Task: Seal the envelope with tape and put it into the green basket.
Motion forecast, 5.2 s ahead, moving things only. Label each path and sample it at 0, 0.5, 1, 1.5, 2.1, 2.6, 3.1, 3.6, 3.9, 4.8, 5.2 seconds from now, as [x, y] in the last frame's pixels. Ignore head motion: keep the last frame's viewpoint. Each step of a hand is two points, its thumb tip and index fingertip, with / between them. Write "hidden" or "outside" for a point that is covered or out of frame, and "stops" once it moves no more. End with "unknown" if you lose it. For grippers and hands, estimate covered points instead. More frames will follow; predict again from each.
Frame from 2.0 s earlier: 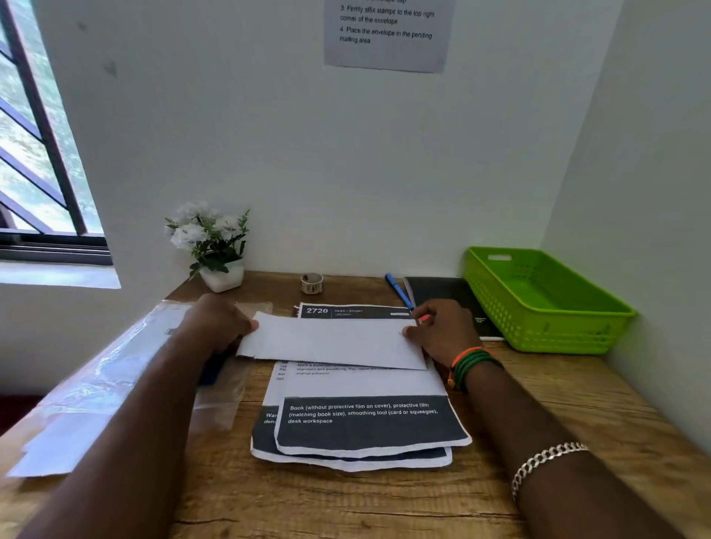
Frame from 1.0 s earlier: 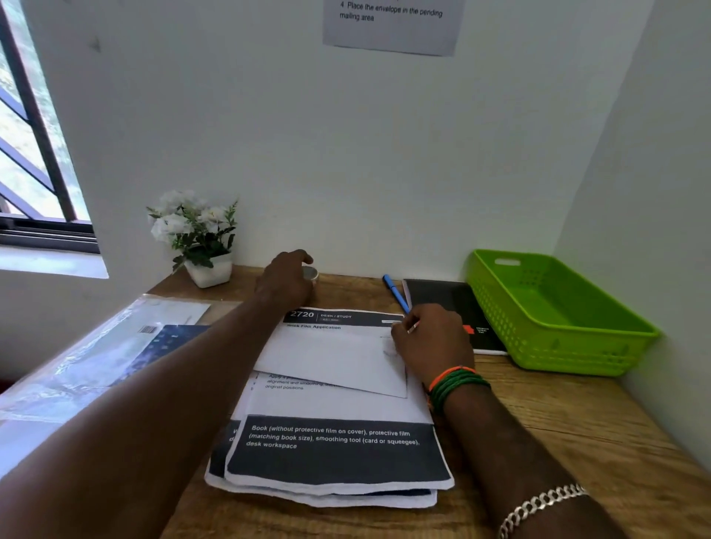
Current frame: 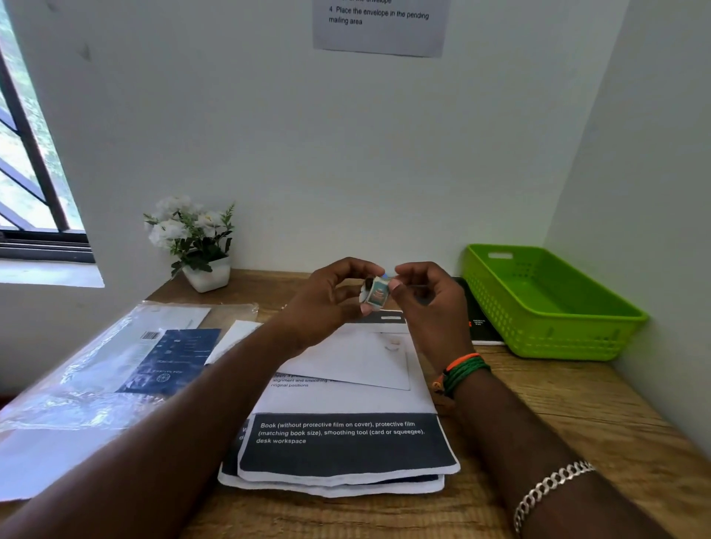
white envelope: [320, 353] [320, 353] [320, 353] [320, 353] [320, 353] [320, 353] [320, 353] [320, 353] [304, 361] stops
small roll of stamps: [375, 291] [375, 291] [375, 292] [372, 292] [376, 293] [371, 294] [309, 282] [295, 291] stops
green postage stamp: [379, 292] [380, 290] [381, 292] [381, 291] [383, 289] [378, 289] [417, 288] [418, 306] [414, 321] [392, 347] [389, 349]
left hand: [373, 310]/[381, 277] [374, 308]/[381, 275] [375, 309]/[383, 278] [377, 304]/[380, 276] [376, 302]/[378, 283] [376, 304]/[377, 283] [311, 290]/[313, 270] [369, 313]/[363, 288] [390, 373]/[373, 339] [395, 372]/[377, 335] [395, 375]/[381, 338]
right hand: [396, 282]/[398, 272] [389, 290]/[395, 283] [394, 286]/[395, 286] [393, 287]/[390, 289] [397, 282]/[395, 283] [387, 292]/[388, 290] [422, 286]/[422, 287] [418, 304]/[418, 303] [419, 324]/[418, 325] [395, 347]/[402, 352] [391, 345]/[402, 349]

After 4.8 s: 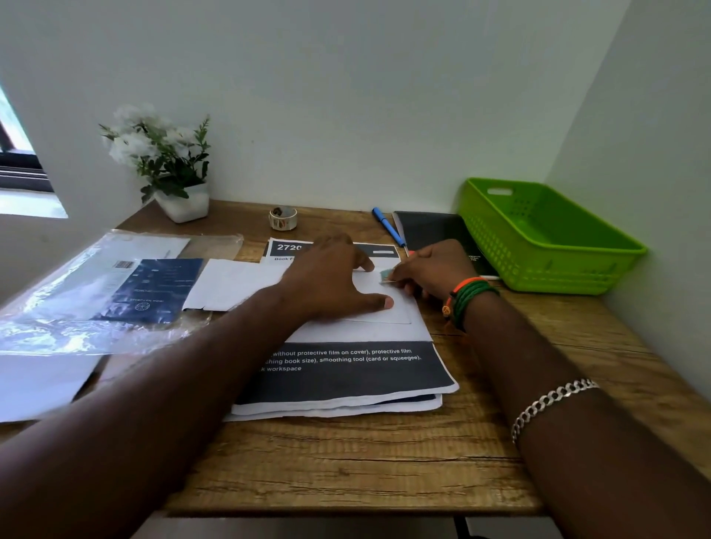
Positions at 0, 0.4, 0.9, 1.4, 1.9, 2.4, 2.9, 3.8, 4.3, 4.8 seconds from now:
left hand: [391, 299]/[372, 264] [391, 302]/[376, 267] [391, 302]/[386, 270] stops
right hand: [391, 275]/[398, 281] [386, 274]/[397, 278] [375, 278]/[395, 277] [399, 269]/[396, 264] [414, 268]/[388, 270] [421, 265]/[402, 272] [418, 270]/[396, 280] [401, 275]/[383, 281] [389, 274]/[374, 283] [403, 266]/[386, 275]

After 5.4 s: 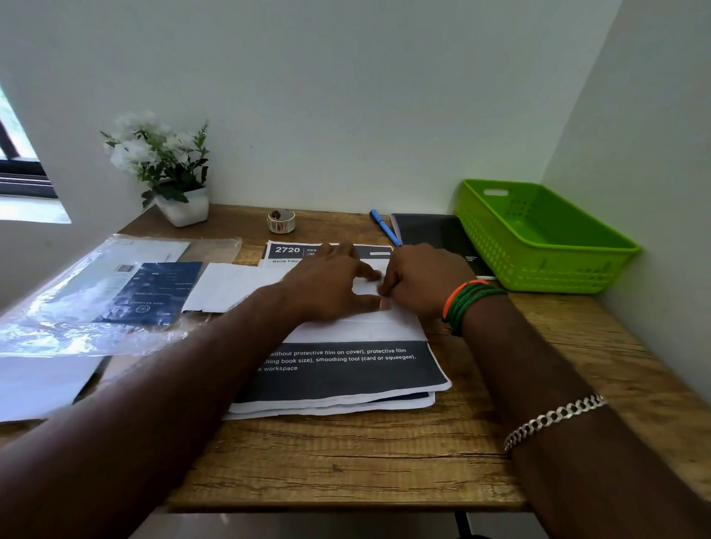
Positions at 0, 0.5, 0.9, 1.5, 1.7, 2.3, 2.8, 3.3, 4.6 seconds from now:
white envelope: [293, 292] [293, 291] [293, 292] [294, 292] [293, 292] [295, 292] [294, 293] [298, 292] [326, 277]
green postage stamp: [383, 281] [383, 282] [383, 282] [383, 281] hidden hidden hidden [383, 281] [410, 253]
left hand: [388, 303]/[379, 271] [386, 302]/[378, 271] [387, 302]/[377, 272] [386, 302]/[378, 271] [388, 303]/[379, 272] [388, 303]/[379, 274] [384, 303]/[376, 274] [389, 301]/[378, 270] [287, 214]/[263, 207]
right hand: [378, 288]/[380, 283] [386, 279]/[383, 281] [388, 276]/[390, 275] [391, 276]/[392, 272] [388, 274]/[394, 260] [384, 278]/[378, 281] [383, 268]/[377, 267] [387, 272]/[385, 269] [410, 251]/[411, 252]

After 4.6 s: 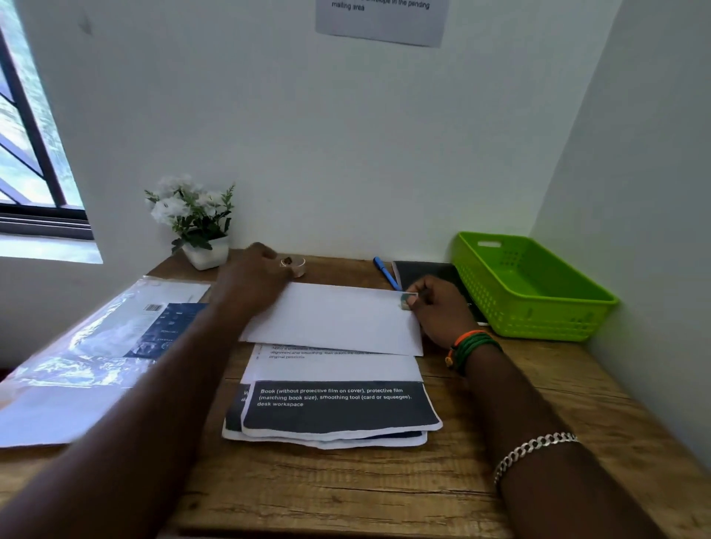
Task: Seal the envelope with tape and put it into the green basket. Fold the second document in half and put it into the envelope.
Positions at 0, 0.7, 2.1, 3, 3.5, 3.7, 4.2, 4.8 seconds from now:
white envelope: [331, 319] [389, 281] [546, 285] stops
green postage stamp: [408, 300] [488, 278] hidden hidden hidden hidden hidden hidden
printed sheet headed 2720: [337, 362] [337, 362] [337, 362] [340, 346] [335, 351] stops
left hand: [299, 263]/[277, 256] [322, 239]/[314, 237] [386, 282]/[383, 274] [315, 310]/[305, 259] [332, 310]/[306, 304] [325, 323]/[308, 311] [347, 318]/[347, 304] [327, 307]/[309, 304]
right hand: [408, 298]/[408, 299] [482, 283]/[483, 285] [466, 266]/[481, 273] [379, 303]/[378, 271] [369, 281]/[381, 286] [361, 320]/[361, 312] [354, 313]/[347, 303] [352, 308]/[349, 303]

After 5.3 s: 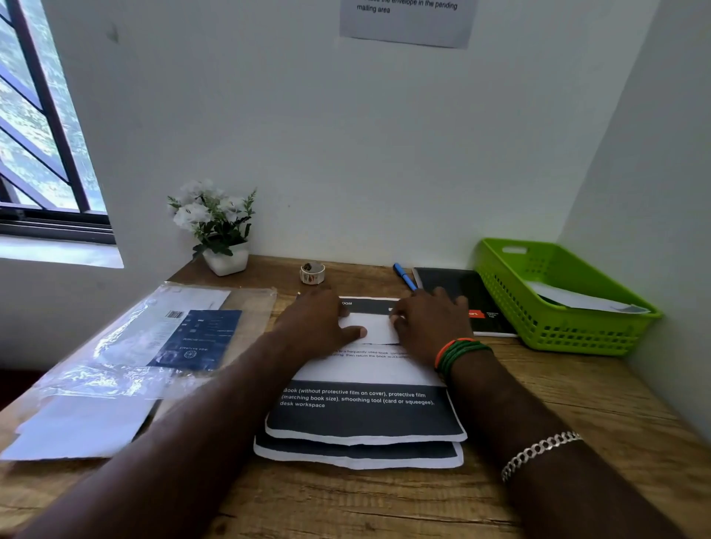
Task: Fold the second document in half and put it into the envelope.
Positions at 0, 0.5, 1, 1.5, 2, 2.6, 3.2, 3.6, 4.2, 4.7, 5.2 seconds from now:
printed sheet headed 2720: [361, 369] [362, 369] [360, 365] [366, 361] [364, 355] [364, 341] [364, 350] stops
left hand: [365, 329]/[344, 310] [362, 329]/[342, 309] [368, 307]/[360, 295] [328, 292]/[318, 299] [326, 296]/[327, 294] [334, 288]/[326, 284] [348, 332]/[338, 328] [348, 333]/[348, 318] [363, 329]/[357, 313] [332, 316]/[310, 300] [357, 328]/[345, 312]
right hand: [396, 312]/[395, 313] [392, 313]/[397, 305] [390, 306]/[392, 303] [398, 302]/[400, 299] [407, 299]/[406, 298] [414, 300]/[416, 295] [405, 342]/[403, 337] [378, 334]/[377, 321] [372, 330]/[374, 316] [374, 330]/[374, 317] [367, 324]/[369, 318]

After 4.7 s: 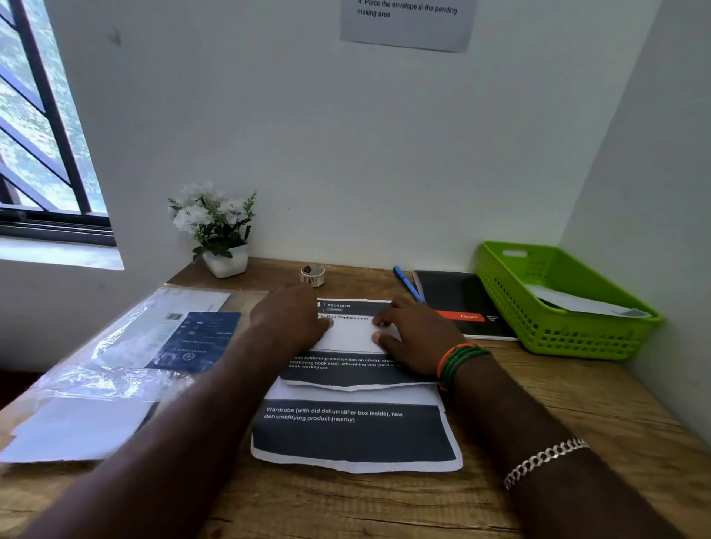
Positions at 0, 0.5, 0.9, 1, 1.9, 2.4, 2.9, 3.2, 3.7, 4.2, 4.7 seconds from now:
printed sheet headed 2720: [355, 353] [358, 354] [362, 353] [361, 353] [363, 352] [362, 348] [361, 342] [363, 336] [358, 332] [358, 327] [365, 327]
left hand: [331, 318]/[310, 302] [356, 331]/[344, 315] [352, 332]/[340, 318] [352, 332]/[340, 317] [352, 332]/[341, 312] [368, 295]/[365, 298] [309, 291]/[302, 302] [329, 288]/[329, 292] [321, 288]/[319, 293] [325, 277]/[324, 284] [349, 306]/[336, 314]
right hand: [374, 333]/[374, 320] [366, 327]/[369, 321] [414, 316]/[422, 313] [406, 314]/[413, 312] [383, 326]/[385, 314] [383, 305]/[386, 304] [394, 303]/[396, 304] [398, 300]/[401, 300] [417, 298]/[417, 300] [410, 302]/[414, 295] [408, 331]/[410, 329]

